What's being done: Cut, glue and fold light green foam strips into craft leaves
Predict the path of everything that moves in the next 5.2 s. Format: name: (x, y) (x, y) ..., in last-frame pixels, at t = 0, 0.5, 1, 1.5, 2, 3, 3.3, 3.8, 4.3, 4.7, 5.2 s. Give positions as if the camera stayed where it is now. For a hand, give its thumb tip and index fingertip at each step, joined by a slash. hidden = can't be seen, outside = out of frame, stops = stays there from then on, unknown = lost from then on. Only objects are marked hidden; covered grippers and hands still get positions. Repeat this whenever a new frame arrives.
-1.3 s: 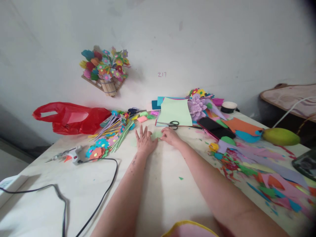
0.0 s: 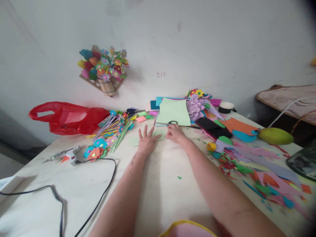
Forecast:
light green folded strip: (155, 134) (154, 136) (153, 137) (154, 136) (153, 136) (149, 137) stops
left hand: (154, 140)/(160, 135) (156, 142)/(165, 138) (162, 146)/(162, 140) (160, 146)/(157, 144) (159, 146)/(157, 144) (136, 137)/(130, 136) (134, 140)/(132, 134) (137, 140)/(139, 135) (147, 143)/(145, 140) stops
right hand: (166, 136)/(168, 136) (166, 136)/(168, 134) (166, 136)/(169, 134) (165, 136)/(169, 132) (160, 137)/(164, 134) (162, 136)/(161, 135) (157, 140)/(155, 137) (156, 138)/(155, 138) stops

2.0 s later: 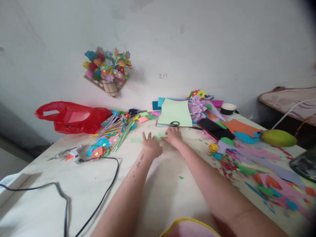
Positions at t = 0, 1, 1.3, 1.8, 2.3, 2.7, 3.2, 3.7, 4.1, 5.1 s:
left hand: (160, 146)/(158, 144) (138, 137)/(132, 135) (136, 140)/(134, 134) (139, 140)/(141, 135) (149, 143)/(147, 140) (148, 143)/(147, 142) (150, 143)/(148, 141) (149, 141)/(148, 141) (148, 141)/(148, 142) (142, 143)/(141, 144)
right hand: (162, 137)/(166, 135) (164, 136)/(163, 136) (159, 140)/(157, 138) (158, 139)/(157, 139) (157, 139)/(157, 140) (156, 139)/(157, 139) (156, 138)/(158, 139) (155, 138)/(157, 139) (154, 139)/(156, 139) (153, 139)/(156, 139)

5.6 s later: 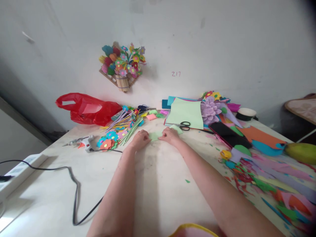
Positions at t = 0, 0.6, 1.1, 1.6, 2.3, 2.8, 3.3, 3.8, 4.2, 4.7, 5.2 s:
left hand: (149, 140)/(148, 140) (149, 140)/(149, 132) (158, 138)/(158, 129) (156, 138)/(154, 131) (149, 138)/(145, 130) (158, 138)/(156, 131) unknown
right hand: (159, 138)/(163, 138) (159, 137)/(163, 137) (159, 137)/(162, 137) (160, 137)/(162, 137) (159, 137)/(162, 135) (163, 132)/(163, 128) (163, 136)/(164, 128) (166, 135)/(166, 126) (157, 137)/(160, 127) unknown

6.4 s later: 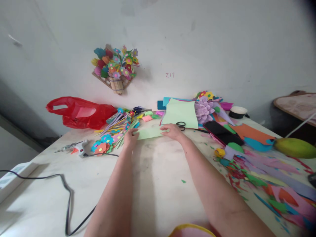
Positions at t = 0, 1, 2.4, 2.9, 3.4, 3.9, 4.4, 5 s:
left hand: (138, 133)/(137, 130) (139, 132)/(139, 130) (154, 140)/(155, 140) (154, 140)/(155, 141) (153, 141)/(153, 141) (153, 139)/(153, 140) (153, 139)/(153, 139) (154, 138)/(151, 138)
right hand: (162, 133)/(160, 130) (160, 138)/(161, 138) (161, 137)/(163, 140) (161, 138)/(160, 138) (160, 139)/(160, 139) (159, 138)/(161, 139) (157, 138)/(161, 139) (156, 138)/(161, 139)

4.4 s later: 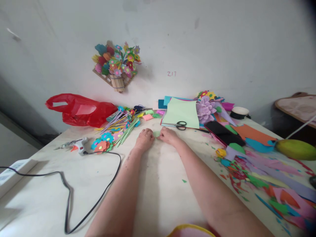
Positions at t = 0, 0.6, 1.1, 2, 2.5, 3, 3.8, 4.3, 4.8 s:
left hand: (153, 138)/(153, 138) (155, 137)/(152, 137) (154, 137)/(150, 137) (156, 137)/(157, 131) (157, 137)/(157, 131) (158, 138)/(156, 130) (155, 137)/(152, 131) (146, 139)/(144, 140) (145, 138)/(143, 141)

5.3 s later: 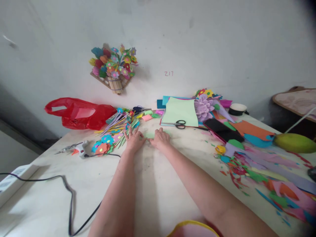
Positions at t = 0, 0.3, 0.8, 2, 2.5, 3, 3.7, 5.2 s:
left hand: (146, 139)/(143, 138) (144, 139)/(141, 138) (141, 139)/(138, 141) (133, 138)/(127, 131) (139, 137)/(133, 132) (136, 138)/(131, 131) (138, 129)/(139, 129) (148, 136)/(149, 135)
right hand: (149, 138)/(156, 133) (154, 138)/(157, 136) (161, 137)/(160, 138) (140, 149)/(140, 141) (141, 149)/(142, 140) (154, 139)/(154, 133) (155, 139)/(154, 132) (160, 137)/(160, 139)

